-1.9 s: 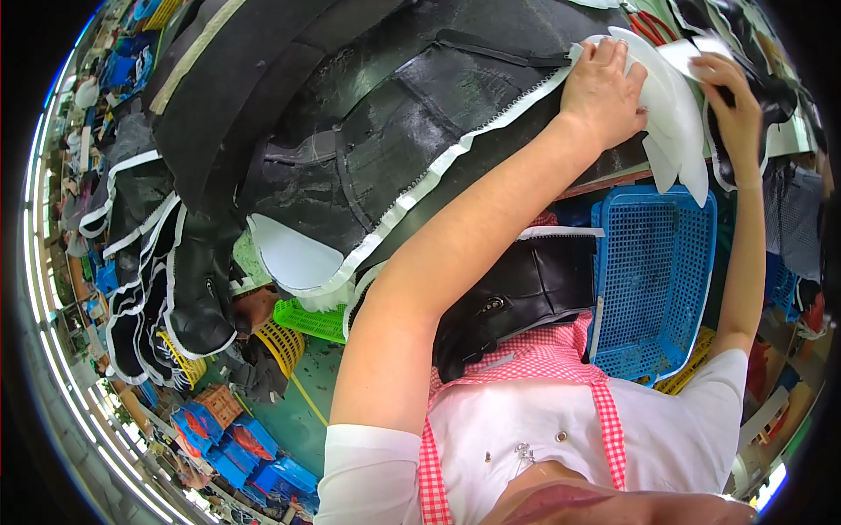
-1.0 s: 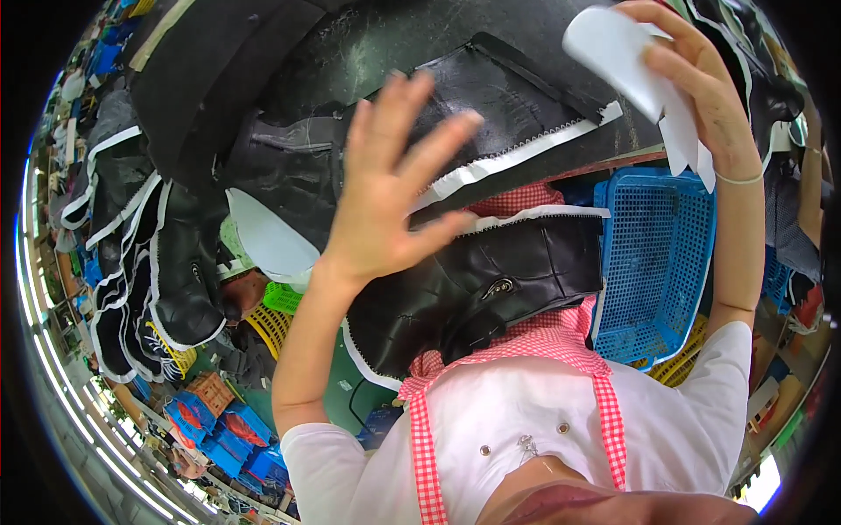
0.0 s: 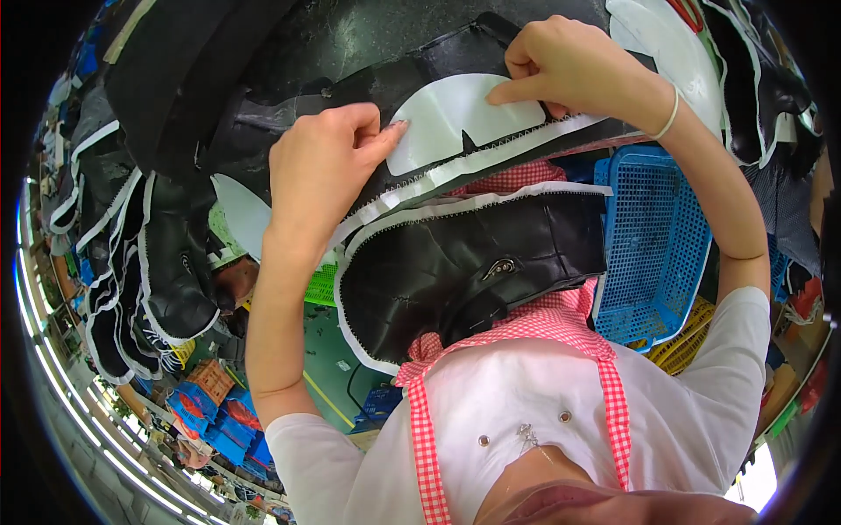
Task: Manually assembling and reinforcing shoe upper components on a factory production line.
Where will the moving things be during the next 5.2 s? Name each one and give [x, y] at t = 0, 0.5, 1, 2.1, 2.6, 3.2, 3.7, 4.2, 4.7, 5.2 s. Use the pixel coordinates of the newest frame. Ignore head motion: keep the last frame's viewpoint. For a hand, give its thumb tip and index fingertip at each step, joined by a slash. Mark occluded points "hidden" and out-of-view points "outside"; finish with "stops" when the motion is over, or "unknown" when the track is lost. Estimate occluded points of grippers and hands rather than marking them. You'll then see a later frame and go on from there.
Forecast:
black leather boot upper with white edging: [388, 92] [433, 90] [466, 242] [497, 264] [509, 252] [413, 47] [557, 426] [516, 399] [469, 381] [472, 366]
dark grey fleece boot lining with tape strip: [177, 59] [177, 59] [177, 59] [177, 59] [177, 59] hidden [486, 80] [475, 79] [422, 22] [427, 18]
left hand: [395, 143]/[369, 148] [429, 108]/[418, 57] [384, 249]/[410, 213] [322, 37]/[335, 28] outside unknown
right hand: [505, 95]/[536, 93] [466, 116]/[457, 69] [577, 175]/[481, 110] [497, 83]/outside [478, 113]/[474, 83] [310, 1]/outside [573, 306]/[575, 283] [497, 258]/[487, 237] [427, 216]/[436, 190] [431, 193]/[446, 169]

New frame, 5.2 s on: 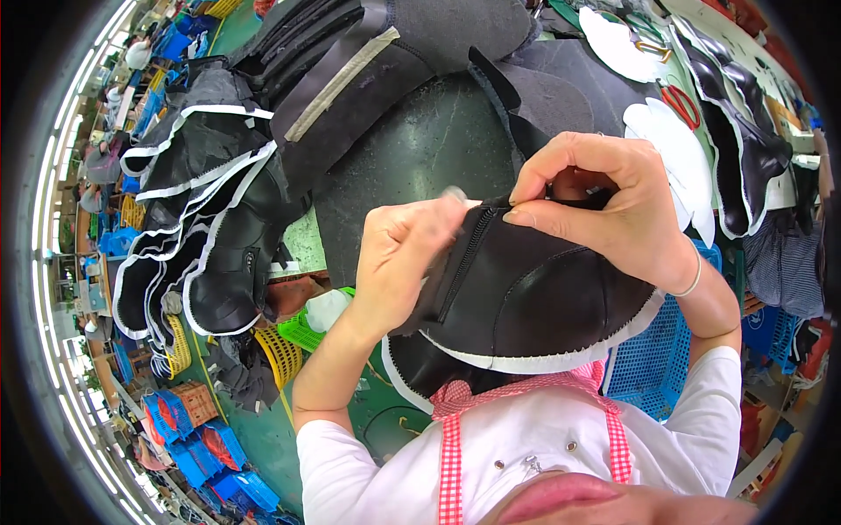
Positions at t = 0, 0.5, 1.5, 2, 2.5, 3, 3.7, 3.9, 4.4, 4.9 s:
black leather boot upper with white edging: [545, 291] [527, 298] [527, 324] [587, 289] [520, 310] [547, 306] [541, 336] [543, 345] [554, 325] [567, 174]
dark grey fleece boot lining with tape strip: [532, 125] [545, 139] [614, 134] [603, 116] [623, 180] [629, 180] [626, 214] [631, 222] [619, 208] [686, 111]
left hand: [476, 220]/[498, 209] [447, 237]/[452, 223] [473, 276]/[481, 248] [488, 253]/[498, 221] [473, 285]/[490, 250] [509, 266]/[518, 237] [520, 262]/[518, 231] [521, 269]/[520, 237] [510, 252]/[492, 235] [398, 163]/[388, 138]
right hand: [520, 214]/[530, 200] [582, 233]/[622, 210] [585, 236]/[612, 212] [586, 240]/[623, 224] [606, 247]/[626, 217] [611, 243]/[650, 218] [637, 227]/[652, 173] [624, 208]/[639, 180] [620, 198]/[637, 176] [693, 115]/[696, 89]

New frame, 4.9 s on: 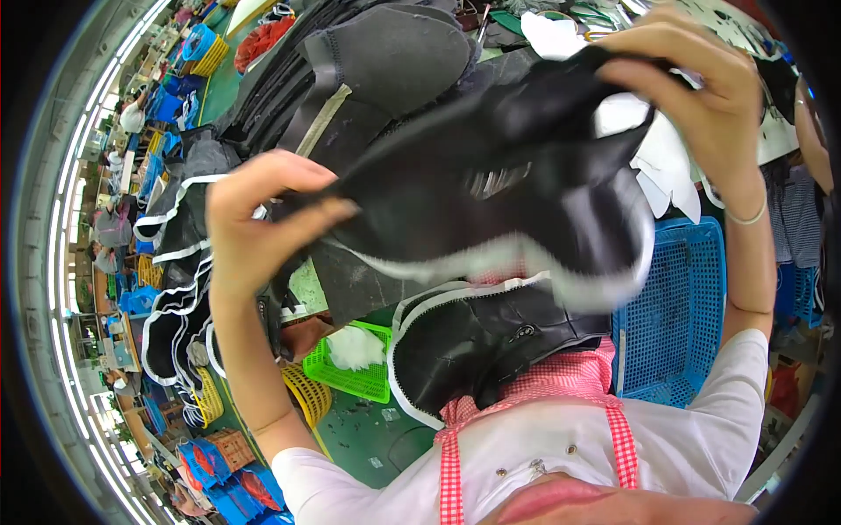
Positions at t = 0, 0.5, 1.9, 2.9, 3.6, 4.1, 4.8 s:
black leather boot upper with white edging: [486, 190] [453, 199] [454, 164] [454, 194] [491, 214] [512, 218] [512, 239]
dark grey fleece boot lining with tape strip: [539, 105] [448, 185] [457, 153] [455, 191] [471, 195] [496, 171] [498, 186]
left hand: [353, 208]/[339, 191] [374, 251]/[355, 236] [480, 236]/[523, 211] [425, 180]/[461, 151] [479, 235]/[487, 199] [412, 177]/[429, 215] [373, 211]/[396, 250]
right hand: [612, 95]/[604, 68] [575, 246]/[558, 226] [562, 143]/[575, 129] [505, 185]/[502, 134] [568, 235]/[556, 200] [587, 209]/[577, 206] [559, 222]/[561, 181]

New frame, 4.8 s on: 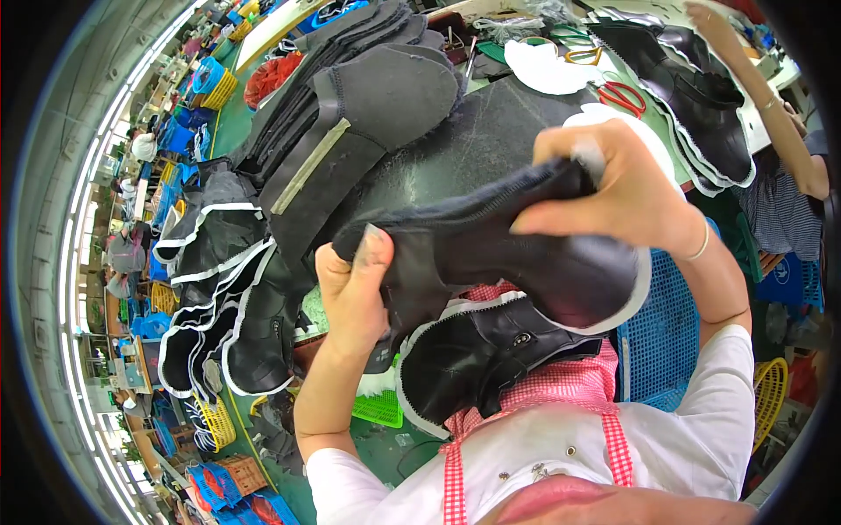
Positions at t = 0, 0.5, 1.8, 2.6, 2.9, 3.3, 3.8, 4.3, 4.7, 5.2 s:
black leather boot upper with white edging: [493, 249] [501, 228] [499, 363] [516, 352] [508, 350] [491, 354] stops
white toe stiffener: hidden hidden hidden hidden hidden [539, 65] [603, 39] [553, 65] [600, 29] [582, 44]
black leather boot upper with white edging: [263, 328] [263, 328] [263, 328] [263, 328] [263, 328] [263, 328] [263, 328] [275, 334] [262, 303] [460, 167]
left hand: [371, 228]/[391, 261] [405, 199]/[390, 192] [447, 337]/[440, 357] [508, 384]/[527, 343] [491, 364]/[508, 339] [544, 177]/[551, 168] [552, 147]/[546, 120] [265, 332]/[249, 325] [230, 229]/[223, 239] [452, 259]/[444, 212]
right hand: [531, 230]/[531, 195] [523, 136]/[503, 137] [515, 311]/[526, 301] [544, 313]/[545, 289] [546, 272]/[541, 257] [551, 80]/[555, 77] [623, 40]/[605, 36] [580, 74]/[562, 81] [628, 65]/[606, 50] [605, 89]/[593, 99]

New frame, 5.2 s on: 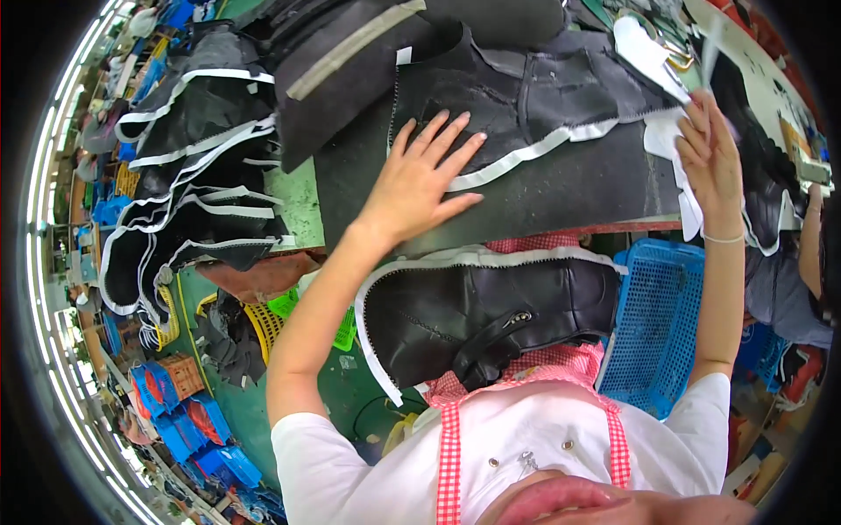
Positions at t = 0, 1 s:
white toe stiffener: [711, 55] [501, 203]
black leather boot upper with white edging: [526, 98] [543, 150]
left hand: [478, 197]/[488, 142] [484, 177]/[459, 170]
right hand: [711, 105]/[697, 106] [544, 244]/[547, 205]

